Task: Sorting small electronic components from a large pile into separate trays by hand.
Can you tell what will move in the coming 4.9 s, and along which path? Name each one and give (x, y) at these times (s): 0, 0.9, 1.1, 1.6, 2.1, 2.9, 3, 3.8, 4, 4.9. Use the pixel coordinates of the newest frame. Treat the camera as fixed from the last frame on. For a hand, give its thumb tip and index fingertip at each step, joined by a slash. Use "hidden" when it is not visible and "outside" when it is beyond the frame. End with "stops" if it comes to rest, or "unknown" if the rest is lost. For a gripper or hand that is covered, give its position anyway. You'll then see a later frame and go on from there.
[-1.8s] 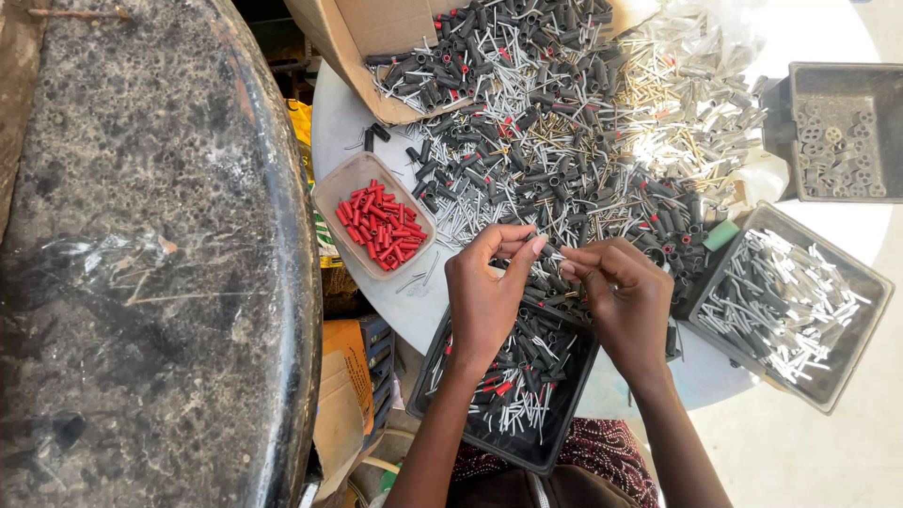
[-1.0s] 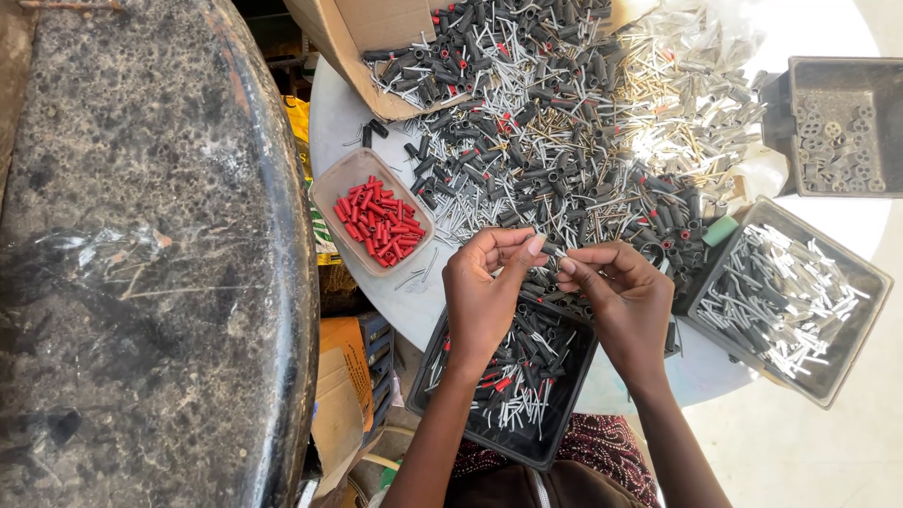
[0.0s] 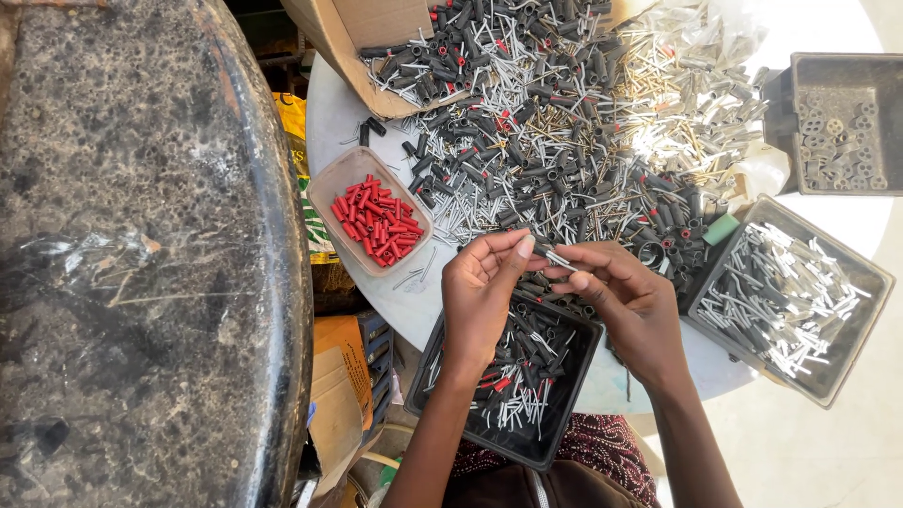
black sleeve with metal pins: (542, 250) (530, 251) (534, 250) (529, 239) (538, 244) (542, 276) (538, 280) (543, 290) (519, 278) (516, 284)
left hand: (529, 245)/(530, 231) (523, 245)/(523, 229) (527, 243)/(528, 224) (521, 230)/(522, 214) (532, 239)/(529, 223) (529, 263)/(531, 256) (528, 268)/(528, 263) (528, 278)/(534, 277) (499, 269)/(498, 254) (485, 272)/(490, 268)
right hand: (572, 272)/(561, 250) (623, 183)/(632, 177) (619, 161)/(619, 158) (596, 251)/(597, 240) (570, 259)/(570, 251) (554, 283)/(558, 277) (547, 291)/(554, 260) (554, 301)/(546, 287) (559, 293)/(551, 284) (631, 204)/(617, 197)

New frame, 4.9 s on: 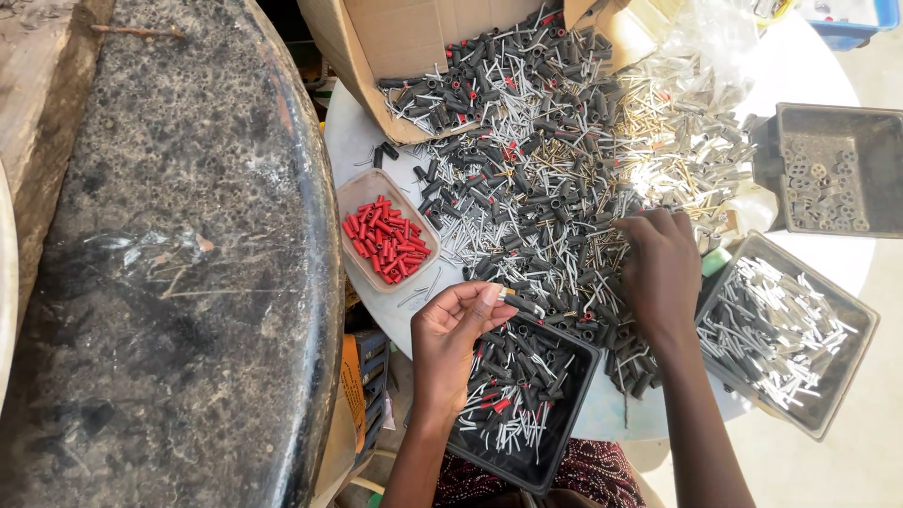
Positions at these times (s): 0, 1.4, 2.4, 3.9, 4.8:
black sleeve with metal pins: (521, 303) (521, 287) (539, 299) (537, 318) hidden
left hand: (492, 291)/(496, 287) (499, 278)/(508, 263) (518, 285)/(527, 272) (527, 313)/(532, 295) (433, 285)/(431, 272)
right hand: (631, 233)/(617, 226) (573, 302)/(566, 303) (574, 306)/(569, 309) (558, 330)/(550, 322) (564, 279)/(561, 260)

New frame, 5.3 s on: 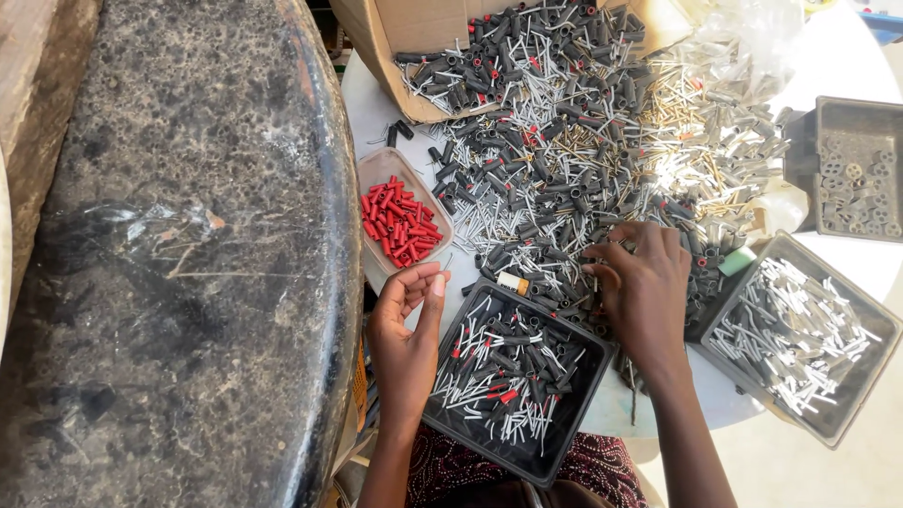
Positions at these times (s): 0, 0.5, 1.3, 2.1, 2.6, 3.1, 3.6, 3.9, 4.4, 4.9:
left hand: (436, 282)/(439, 272) (447, 282)/(449, 272) (405, 273)/(407, 262) (439, 241)/(436, 225) (632, 238)/(633, 212) (497, 108)/(500, 104) (528, 44)/(534, 52) (516, 54)/(528, 59) (538, 82)/(541, 74) (533, 72)/(554, 73)
right hand: (587, 263)/(588, 249) (638, 251)/(653, 252) (615, 304)/(631, 274) (576, 364)/(569, 352) (591, 363)/(580, 352) (592, 359)/(572, 351) (580, 350)/(572, 345) (568, 334)/(569, 328) (567, 332)/(562, 326) (565, 333)/(562, 329)

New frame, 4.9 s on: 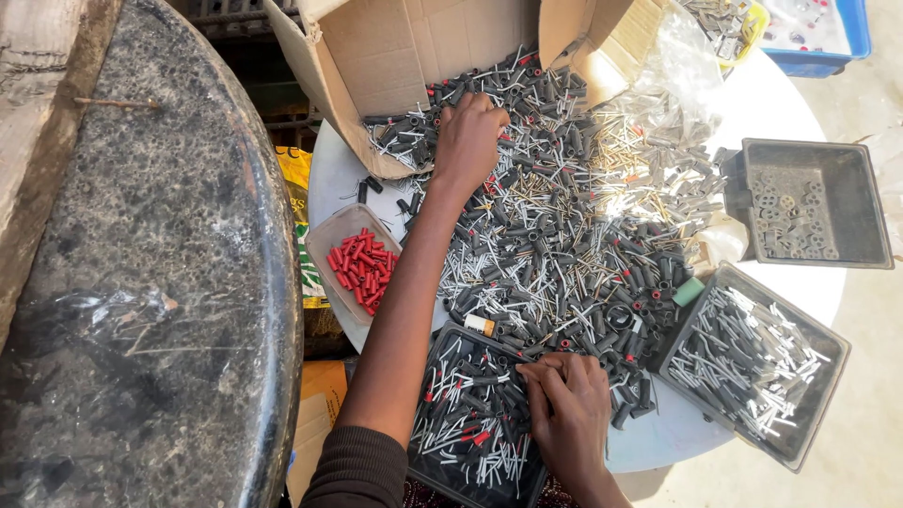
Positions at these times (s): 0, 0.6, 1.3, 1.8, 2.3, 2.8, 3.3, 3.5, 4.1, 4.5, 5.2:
small red tube: hidden hidden hidden hidden hidden hidden hidden hidden (492, 205) (456, 268) hidden
left hand: (487, 130)/(506, 130) (492, 137)/(502, 149) (449, 168)/(449, 173) (341, 240)/(340, 225) (416, 296)/(411, 277) (406, 296)/(410, 278) (399, 305)/(406, 281) (402, 309)/(408, 286) (388, 302)/(391, 285) (443, 281)/(430, 267) (354, 278)/(349, 243)
right hand: (528, 372)/(524, 368) (533, 373)/(524, 367) (532, 370)/(523, 370) (533, 366)/(527, 362) (480, 241)/(484, 205) (502, 262)/(497, 249) (510, 184)/(505, 180) (492, 174)/(501, 183) (499, 201)/(492, 199) (458, 274)/(454, 271) (527, 285)/(531, 276)

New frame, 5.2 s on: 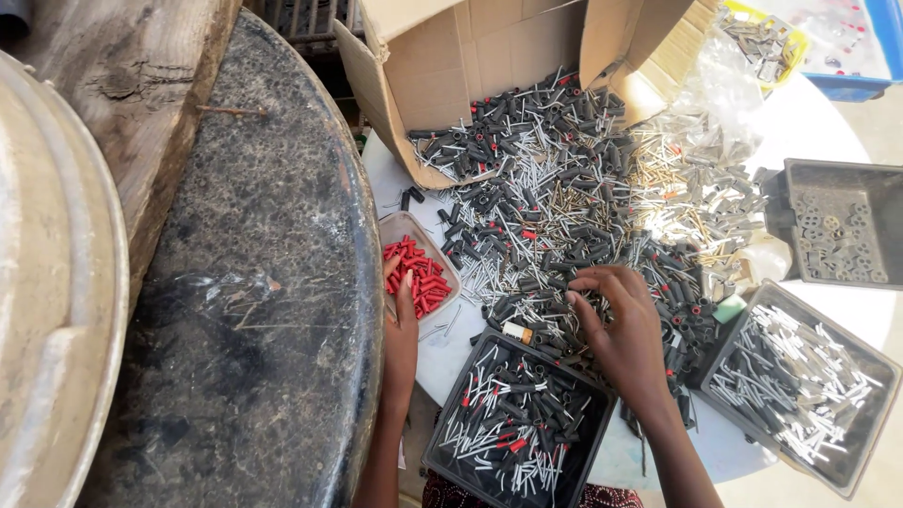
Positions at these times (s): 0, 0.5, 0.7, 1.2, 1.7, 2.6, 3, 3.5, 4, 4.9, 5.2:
small red tube: (529, 236) (529, 236) (529, 236) (529, 236) (529, 233) (467, 275) (503, 221) hidden hidden hidden hidden
left hand: (400, 281)/(395, 247) (452, 305)/(452, 285) (450, 303)/(451, 283) (499, 278)/(497, 258) (523, 243)/(526, 230) (472, 284)/(469, 273) (503, 228)/(502, 220) (402, 268)/(386, 251) (441, 260)/(430, 237) (428, 313)/(417, 292) (437, 320)/(427, 297)
right hand: (569, 294)/(573, 285) (564, 272)/(563, 251) (577, 283)/(573, 263) (601, 291)/(596, 285) (567, 287)/(572, 288) (597, 287)/(605, 288) (606, 299)/(612, 298) (620, 302)/(623, 285) (618, 304)/(624, 279) (675, 193)/(678, 204) (677, 210)/(672, 214)

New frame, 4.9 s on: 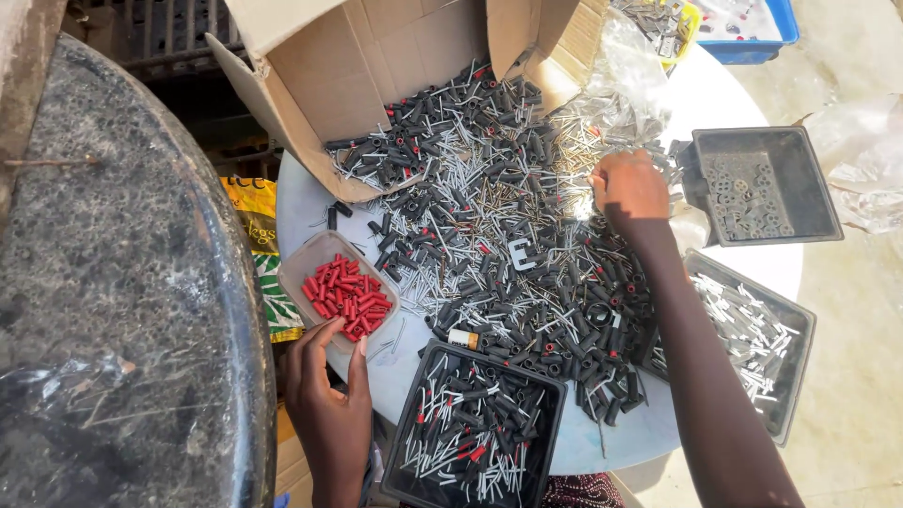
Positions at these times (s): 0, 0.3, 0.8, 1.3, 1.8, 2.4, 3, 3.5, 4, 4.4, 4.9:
left hand: (358, 341)/(342, 322) (369, 347)/(354, 325) (423, 319)/(425, 303) (353, 303)/(340, 280) (349, 343)/(335, 322) (356, 346)/(339, 324) (369, 351)/(361, 336) (367, 351)/(360, 337) (447, 333)/(435, 314) (496, 330)/(485, 315) (503, 325)/(497, 317)
right hand: (597, 177)/(602, 187) (600, 194)/(597, 198) (428, 327)/(431, 314) (563, 221)/(571, 215) (566, 285)/(566, 276) (500, 367)/(486, 350) (543, 326)/(551, 314) (522, 331)/(527, 321) (522, 329)/(518, 320) (525, 305)/(520, 298) (559, 306)/(558, 298)

